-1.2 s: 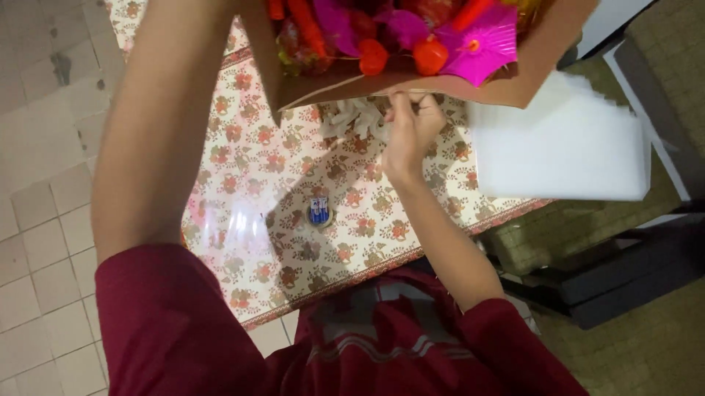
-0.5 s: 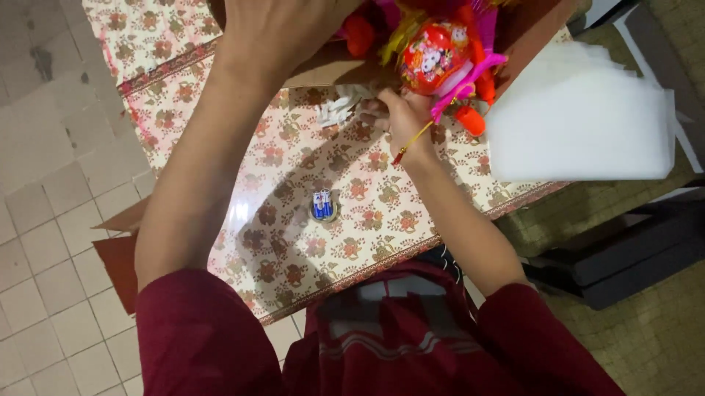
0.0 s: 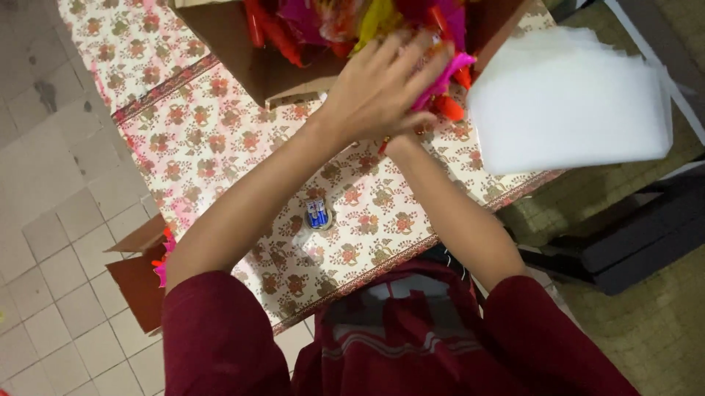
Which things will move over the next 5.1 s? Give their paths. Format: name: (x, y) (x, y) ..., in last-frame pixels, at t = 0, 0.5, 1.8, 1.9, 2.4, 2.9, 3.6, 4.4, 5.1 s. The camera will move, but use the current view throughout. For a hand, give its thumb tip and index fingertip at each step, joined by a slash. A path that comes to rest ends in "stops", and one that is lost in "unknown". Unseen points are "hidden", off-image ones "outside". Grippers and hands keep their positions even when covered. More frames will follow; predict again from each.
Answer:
brown cardboard box of toy lanterns: (347, 38) (339, 31) (378, 40) stops
red toy lantern with pink roof and orange handle: (435, 72) (428, 43) (277, 123) (272, 131) (278, 146) (235, 138) (249, 141) stops
left hand: (443, 123)/(443, 52) (417, 63)/outside (261, 132)/(256, 99) (254, 139)/(250, 106) (251, 151)/(258, 116) (223, 142)/(211, 109) (335, 171)/(318, 138) (322, 158)/(312, 142) (308, 151)/(305, 140)
right hand: (375, 78)/(373, 78) (373, 68)/(374, 62) (342, 133)/(336, 93) (340, 132)/(338, 92) (365, 115)/(307, 100) (340, 128)/(341, 102) (341, 142)/(339, 153) (339, 148)/(332, 131) (340, 158)/(333, 136)

